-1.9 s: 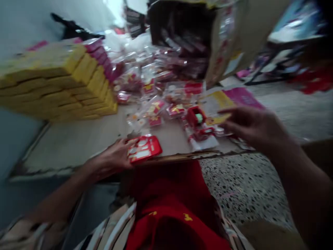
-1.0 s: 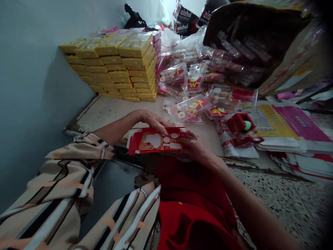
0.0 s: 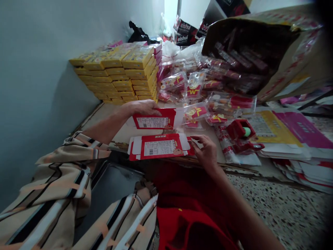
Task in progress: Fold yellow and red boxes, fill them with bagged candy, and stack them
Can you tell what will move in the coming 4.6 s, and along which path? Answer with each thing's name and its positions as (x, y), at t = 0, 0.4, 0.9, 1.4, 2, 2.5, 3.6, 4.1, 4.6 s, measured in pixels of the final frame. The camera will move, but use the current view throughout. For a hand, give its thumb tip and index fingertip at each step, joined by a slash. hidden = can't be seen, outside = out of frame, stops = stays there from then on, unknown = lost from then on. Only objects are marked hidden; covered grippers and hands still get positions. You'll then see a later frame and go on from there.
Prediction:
red carton with white label: hidden hidden hidden hidden (167, 149) (167, 149) (167, 149) (162, 153) (180, 128)
red carton with white label: (159, 147) (159, 147) (161, 148) (164, 149) (179, 173) (171, 175) (129, 165) (107, 163) (115, 161)
red carton with white label: (155, 119) (154, 135) (157, 153) (131, 134) (125, 131) (137, 136) hidden hidden hidden
left hand: (161, 118)/(158, 119) (163, 126)/(161, 128) (164, 142)/(162, 141) (134, 121)/(135, 123) (123, 120)/(126, 118) (137, 121)/(138, 120) (128, 156)/(128, 148) (108, 155)/(107, 147) (114, 153)/(111, 147)
right hand: (190, 141)/(190, 139) (187, 140)/(189, 135) (166, 180)/(165, 185) (165, 154)/(159, 159) (189, 182)/(193, 199) (185, 175)/(182, 179) (163, 173)/(162, 171) (181, 157)/(171, 151) (198, 125)/(198, 121)

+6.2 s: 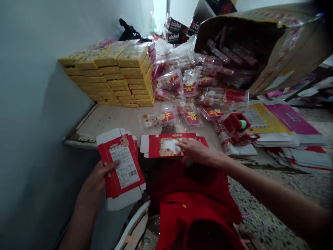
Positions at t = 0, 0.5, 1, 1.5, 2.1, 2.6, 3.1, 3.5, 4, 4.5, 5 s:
red carton with white label: hidden (170, 148) (170, 148) (168, 145) (174, 151) (184, 134) (184, 134) (184, 135) (190, 134) (190, 133) (192, 119)
red carton with white label: (172, 146) (180, 121) (154, 161) (132, 167) hidden hidden hidden hidden (183, 126) stops
red carton with white label: (122, 167) (128, 160) hidden hidden hidden hidden hidden hidden hidden hidden hidden
left hand: (122, 162)/(122, 155) (127, 157)/(125, 149) unknown
right hand: (181, 154)/(175, 140) (195, 123)/(192, 122) (145, 144)/(144, 145) (182, 155)/(176, 151) (174, 132)/(170, 136) (203, 122)/(199, 121) (195, 139)/(203, 131) (197, 134)/(209, 133) (203, 140)/(211, 138) (195, 135)/(187, 134) (205, 127)/(217, 121)

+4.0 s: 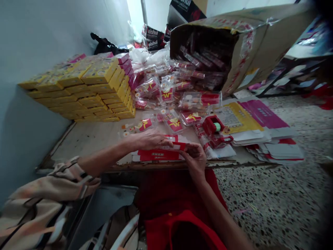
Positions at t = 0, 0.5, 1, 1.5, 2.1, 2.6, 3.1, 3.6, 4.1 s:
red carton with white label: (168, 145) (168, 143) (167, 130) (173, 175) (177, 181) (177, 177) (176, 175) (172, 165) (181, 170)
right hand: (179, 151)/(187, 147) (169, 147)/(164, 146) (179, 137)/(191, 129) (185, 147)/(176, 142) (186, 151)/(183, 143) (185, 149)/(185, 150) (208, 150)/(204, 140) (219, 131)/(221, 136) (227, 144)/(230, 150)

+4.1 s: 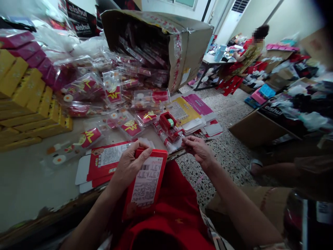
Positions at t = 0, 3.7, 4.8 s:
red carton with white label: (146, 182) (100, 180) (92, 154)
left hand: (151, 149)/(148, 153) (117, 188)/(76, 159) (74, 146)/(62, 147)
right hand: (181, 138)/(184, 142) (103, 208)/(89, 144) (105, 134)/(105, 139)

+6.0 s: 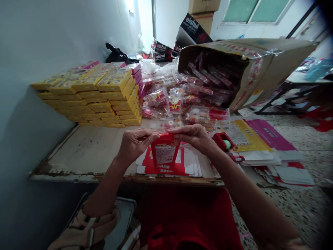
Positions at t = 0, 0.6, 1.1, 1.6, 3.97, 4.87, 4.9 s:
red carton with white label: (165, 151) (164, 152) (185, 188) (190, 200) (71, 144) stops
red carton with white label: (166, 167) (166, 167) (166, 167) (166, 167) (166, 167) (169, 154) (171, 154)
left hand: (158, 138)/(160, 136) (162, 150)/(159, 140) (190, 160)/(186, 163) (205, 173)/(201, 178) (72, 156)/(73, 142) (168, 152)/(163, 150) (169, 152)/(164, 151)
right hand: (173, 138)/(169, 132) (175, 142)/(165, 134) (238, 151)/(242, 159) (247, 165)/(247, 171) (175, 167)/(181, 171) (176, 159)/(183, 151) (176, 158)/(184, 152)

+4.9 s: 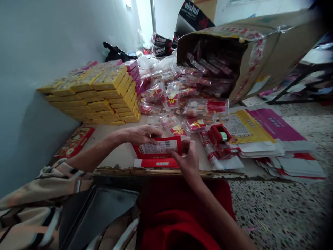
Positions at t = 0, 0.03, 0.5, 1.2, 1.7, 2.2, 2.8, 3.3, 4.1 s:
red carton with white label: (159, 147) (160, 146) (170, 150) (165, 146) (182, 183) (179, 194) (181, 185) (183, 187) (185, 171)
left hand: (159, 145)/(154, 143) (161, 145)/(155, 145) (170, 156)/(175, 145) (173, 139)/(171, 141) (176, 164)/(164, 146) (166, 155)/(168, 155) (179, 147)/(176, 150) (182, 159)/(178, 154) (190, 148)/(185, 145)
right hand: (169, 152)/(177, 145) (169, 151)/(178, 146) (172, 159)/(166, 153) (175, 143)/(174, 141) (191, 163)/(198, 142) (188, 155)/(187, 161) (188, 149)/(188, 151) (191, 158)/(191, 155) (230, 142)/(232, 147)

